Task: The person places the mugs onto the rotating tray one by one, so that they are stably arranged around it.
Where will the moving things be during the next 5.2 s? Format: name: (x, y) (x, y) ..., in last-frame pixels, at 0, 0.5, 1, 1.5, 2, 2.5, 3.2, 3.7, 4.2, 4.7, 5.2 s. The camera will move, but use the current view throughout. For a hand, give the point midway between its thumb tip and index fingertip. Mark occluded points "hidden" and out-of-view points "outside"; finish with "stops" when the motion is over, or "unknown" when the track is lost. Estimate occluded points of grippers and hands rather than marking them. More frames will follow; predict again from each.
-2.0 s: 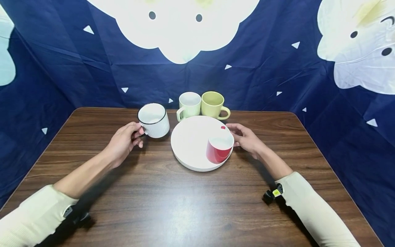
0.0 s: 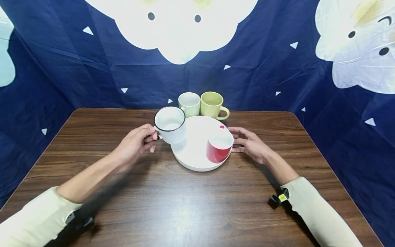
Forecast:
white mug with black rim and handle: (171, 125) (179, 128) (187, 133) (191, 137) (192, 140) (193, 140) (194, 145) (195, 147) stops
left hand: (149, 133) (156, 135) (162, 138) (166, 141) (168, 141) (171, 140) (172, 137) (175, 137) (175, 127) (171, 113) (175, 111)

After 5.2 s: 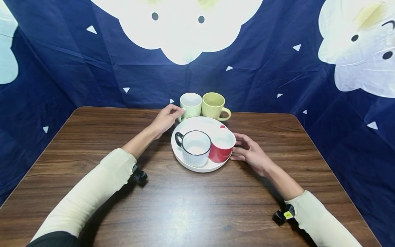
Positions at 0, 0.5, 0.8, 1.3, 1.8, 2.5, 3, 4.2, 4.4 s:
white mug with black rim and handle: (196, 148) (196, 148) (198, 149) (198, 149) (201, 149) (204, 150) stops
pale green ribbed mug: (191, 106) (191, 105) (191, 105) (190, 106) (189, 106) (184, 106) (178, 108) (168, 113) (166, 113)
red mug with white inside: (222, 145) (222, 145) (223, 145) (224, 143) (225, 142) (225, 138) stops
left hand: (177, 111) (178, 112) (177, 112) (175, 110) (172, 111) (166, 111) (162, 113) (149, 118) (148, 117)
right hand: (227, 142) (227, 142) (227, 141) (227, 140) (227, 139) (226, 135) (226, 134) (228, 142) (228, 142)

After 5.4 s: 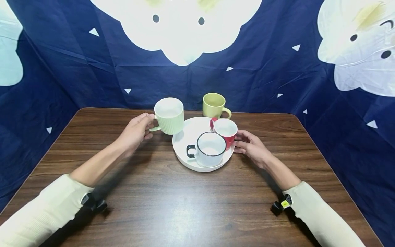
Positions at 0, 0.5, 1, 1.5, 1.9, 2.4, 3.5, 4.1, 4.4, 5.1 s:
white mug with black rim and handle: (210, 149) (212, 149) (214, 148) (215, 148) (216, 147) (218, 147) stops
pale green ribbed mug: (170, 115) (173, 118) (177, 120) (181, 123) (185, 127) (187, 130) (190, 135) (191, 136) stops
red mug with white inside: (225, 132) (224, 129) (224, 127) (223, 126) (223, 124) (222, 123) (220, 122) stops
left hand: (145, 120) (148, 122) (151, 124) (156, 127) (160, 130) (162, 133) (165, 137) (165, 137) (166, 135) (171, 130)
right hand: (228, 138) (228, 137) (227, 135) (227, 134) (226, 133) (225, 131) (225, 129) (227, 134) stops

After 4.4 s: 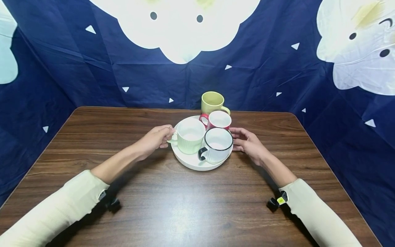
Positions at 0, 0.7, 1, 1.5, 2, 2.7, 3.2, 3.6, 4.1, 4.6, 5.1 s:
pale green ribbed mug: (191, 135) (192, 135) (192, 134) (193, 137) (192, 143) stops
left hand: (164, 134) (169, 129) (170, 127) (171, 126) (173, 128) (175, 129) (169, 119) (173, 119) (177, 121) stops
right hand: (225, 136) (225, 135) (225, 135) (225, 134) (225, 135) (225, 135) (228, 127) (227, 117) (221, 110) (219, 109) (217, 110)

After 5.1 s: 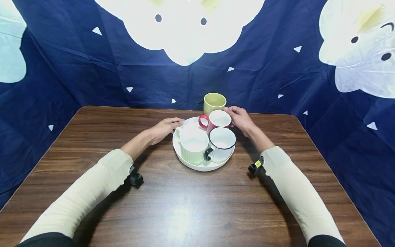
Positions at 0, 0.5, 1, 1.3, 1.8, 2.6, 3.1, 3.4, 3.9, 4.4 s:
white mug with black rim and handle: (222, 144) (222, 144) (223, 143) (223, 143) (223, 141) (224, 139) (225, 138) (225, 136) (225, 134) (225, 132)
pale green ribbed mug: (194, 145) (195, 146) (197, 147) (196, 147) (198, 147) (201, 148) (202, 148) (203, 148) (206, 149) (208, 149)
olive yellow mug: (215, 103) (216, 103) (221, 103) (223, 103) (227, 105) (235, 111) (239, 113) (241, 114) (244, 117) (246, 117)
red mug with white inside: (219, 121) (219, 121) (217, 120) (217, 119) (216, 120) (213, 120) (212, 119) (211, 119) (209, 119) (207, 119)
left hand: (179, 123) (179, 123) (177, 124) (177, 124) (176, 124) (174, 127) (172, 130) (171, 132) (170, 133) (168, 136)
right hand: (219, 111) (220, 110) (225, 111) (227, 112) (231, 113) (239, 118) (243, 120) (245, 122) (247, 125) (250, 125)

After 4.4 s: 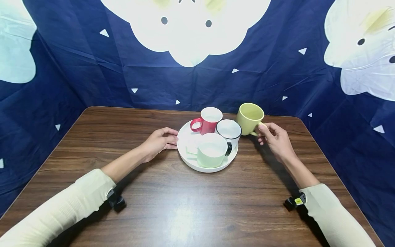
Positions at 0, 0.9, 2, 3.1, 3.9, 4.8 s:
white mug with black rim and handle: (228, 133) (226, 128) (225, 125) (223, 124) (219, 123) (219, 123)
pale green ribbed mug: (212, 150) (218, 149) (220, 148) (222, 148) (226, 145) (226, 145)
olive yellow mug: (250, 119) (254, 122) (255, 127) (255, 130) stops
red mug with white inside: (210, 120) (205, 121) (203, 122) (200, 123) (196, 124) (196, 124)
left hand: (172, 137) (172, 142) (173, 145) (174, 149) (175, 152) (170, 133)
right hand: (254, 127) (258, 131) (260, 138) (262, 140) stops

